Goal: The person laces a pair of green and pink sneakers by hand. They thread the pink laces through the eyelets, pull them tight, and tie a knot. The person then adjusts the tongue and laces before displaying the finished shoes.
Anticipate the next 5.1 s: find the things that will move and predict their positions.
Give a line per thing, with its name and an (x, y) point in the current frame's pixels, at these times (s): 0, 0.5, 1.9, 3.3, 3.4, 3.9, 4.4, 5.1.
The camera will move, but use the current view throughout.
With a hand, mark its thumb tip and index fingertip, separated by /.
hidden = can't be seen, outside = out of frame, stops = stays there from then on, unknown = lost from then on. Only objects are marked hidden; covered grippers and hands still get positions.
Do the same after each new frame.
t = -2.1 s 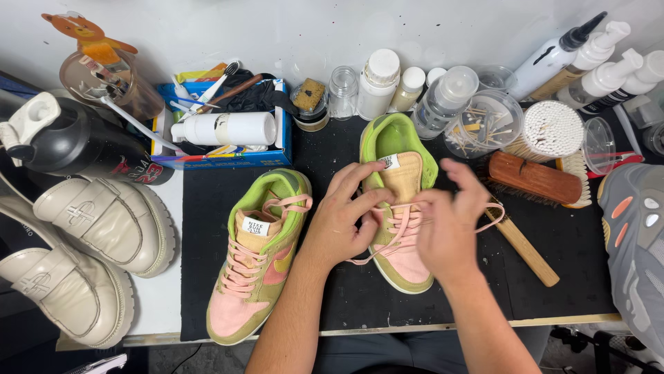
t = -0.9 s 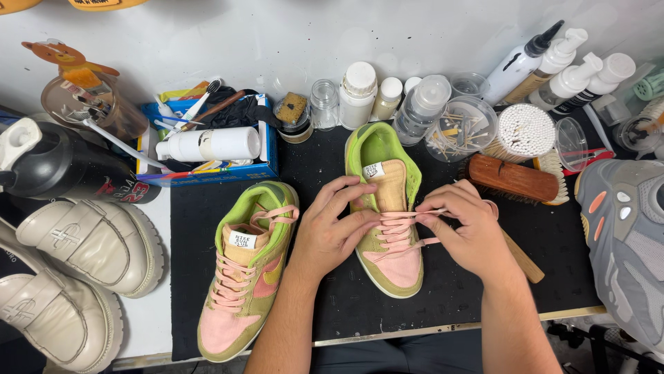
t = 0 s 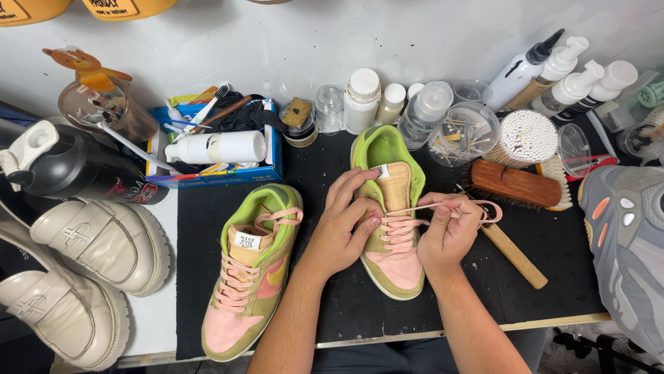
pink shoelace: (404, 222) (402, 225) (379, 217) (398, 227) (397, 227) (373, 217) (399, 224) (389, 218)
left hand: (380, 220)/(376, 216) (385, 220)/(374, 201) (259, 280)/(271, 244) (397, 208)/(396, 201) (390, 203)/(389, 196) (150, 215)/(151, 213) (395, 212)/(391, 200) (362, 173)/(360, 177)
right hand: (441, 201)/(448, 199) (437, 204)/(443, 205) (412, 258)/(414, 252) (413, 210)/(404, 195) (414, 200)/(403, 193) (416, 191)/(409, 194) (415, 203)/(403, 188) (411, 208)/(400, 188)

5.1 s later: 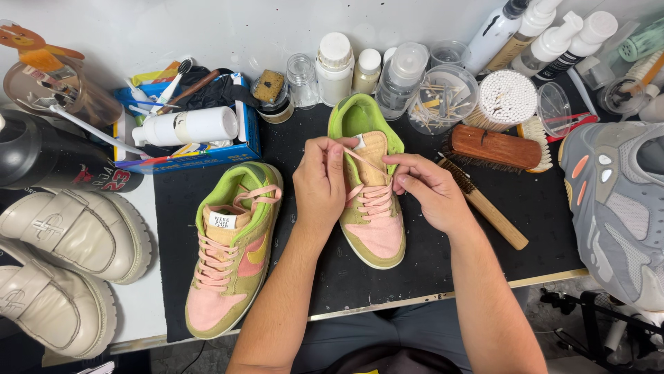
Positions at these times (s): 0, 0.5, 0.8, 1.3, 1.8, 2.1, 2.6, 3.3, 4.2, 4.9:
pink shoelace: (371, 189) (373, 191) (367, 192) (343, 206) (357, 203) (386, 203) (380, 212) (379, 199) (367, 202) (396, 202)
left hand: (340, 144)/(338, 149) (338, 147)/(338, 147) (329, 152)/(318, 155) (225, 217)/(246, 218) (297, 204)/(307, 191) (382, 185)/(382, 171) (388, 180)/(388, 178) (381, 158)/(381, 150) (100, 160)/(43, 141) (402, 199)/(397, 188)
right hand: (396, 178)/(383, 158) (402, 169)/(391, 163) (402, 173)/(387, 160) (404, 174)/(396, 160) (405, 184)/(390, 159) (410, 173)/(410, 148) (389, 195)/(401, 171) (389, 194)/(403, 173) (433, 201)/(417, 184) (409, 191)/(408, 180)

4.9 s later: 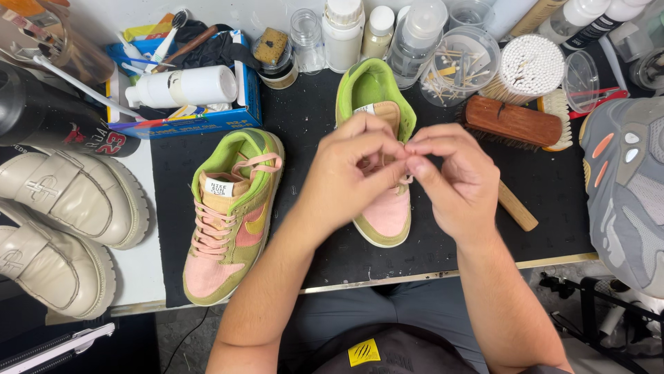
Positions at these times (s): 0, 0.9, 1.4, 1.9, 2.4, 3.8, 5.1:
pink shoelace: (400, 172) (385, 167) (385, 169) (383, 171) (378, 174) (374, 169) (365, 162)
left hand: (408, 169)/(403, 157) (392, 110)/(380, 103) (389, 107)/(381, 104) (391, 106)/(376, 107) (390, 101)/(375, 112) (343, 166)/(336, 174) (347, 139)/(325, 139)
right hand: (416, 161)/(416, 149) (395, 149)/(394, 142) (402, 153)/(394, 146) (396, 148)/(389, 140) (381, 160)/(374, 151) (391, 129)/(380, 101) (391, 136)/(396, 128)

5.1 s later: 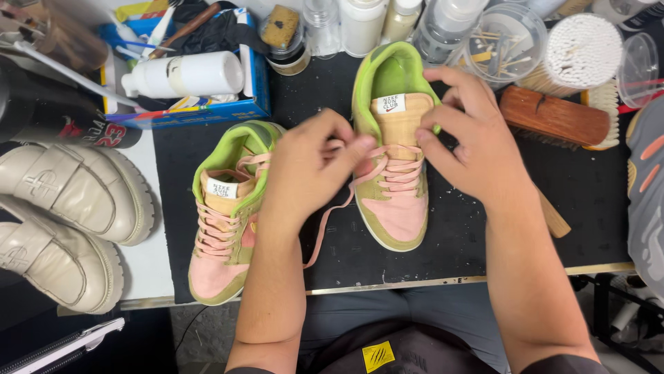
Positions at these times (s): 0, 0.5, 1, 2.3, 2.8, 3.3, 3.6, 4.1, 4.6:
left hand: (370, 143)/(345, 140) (383, 157)/(369, 153) (382, 157)/(376, 148) (381, 144)/(383, 159) (383, 149)/(378, 153) (371, 144)/(370, 143) (372, 146)/(371, 145) (363, 143)/(359, 144) (354, 137)/(360, 136)
right hand: (418, 138)/(425, 130) (409, 163)/(417, 150) (416, 161)/(425, 153) (425, 140)/(424, 135) (410, 146)/(420, 138) (421, 111)/(414, 95) (405, 116)/(398, 90) (405, 104)/(402, 102) (391, 104)/(399, 101)

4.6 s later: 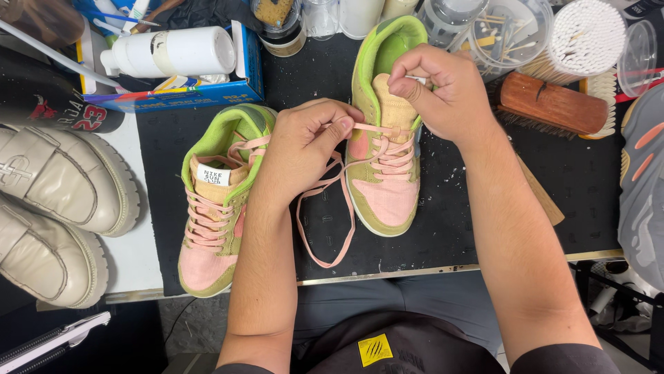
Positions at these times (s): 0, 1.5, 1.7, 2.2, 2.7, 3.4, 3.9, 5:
green and pink sneaker: (388, 127) (413, 137) stops
pink shoelace: (379, 154) (422, 147) (423, 158) (420, 167) (401, 167) (385, 176) (385, 175) (422, 156)
left hand: (352, 120)/(358, 119) (345, 107)/(350, 96) (320, 96)/(332, 94) (408, 168)/(417, 97) (404, 160)/(405, 130) (382, 155)/(382, 140) (377, 147)/(377, 141) (355, 143)/(394, 125)
right hand: (391, 85)/(399, 82) (545, 186)/(547, 167) (577, 193)/(573, 168) (427, 172)/(442, 155) (409, 155)/(421, 143) (410, 149)/(410, 143) (410, 146)/(406, 137) (554, 100)/(543, 99)

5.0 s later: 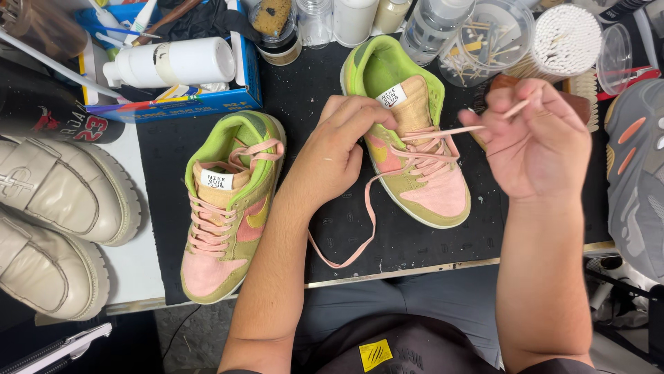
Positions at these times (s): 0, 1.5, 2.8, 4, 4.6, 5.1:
green and pink sneaker: (407, 133) (418, 132) (426, 119) (423, 122) (425, 122) (419, 120)
pink shoelace: (418, 154) (432, 161) (434, 150) stops
left hand: (353, 144)/(390, 124) (419, 148)/(397, 151) (405, 138)/(402, 125) (406, 146)/(398, 138) (443, 81)/(445, 59) (444, 72)/(436, 52)
right hand: (540, 95)/(530, 94) (443, 119)/(450, 113) (444, 105)/(459, 100) (449, 102)/(462, 103) (458, 97)/(474, 99) (474, 98)/(481, 103)

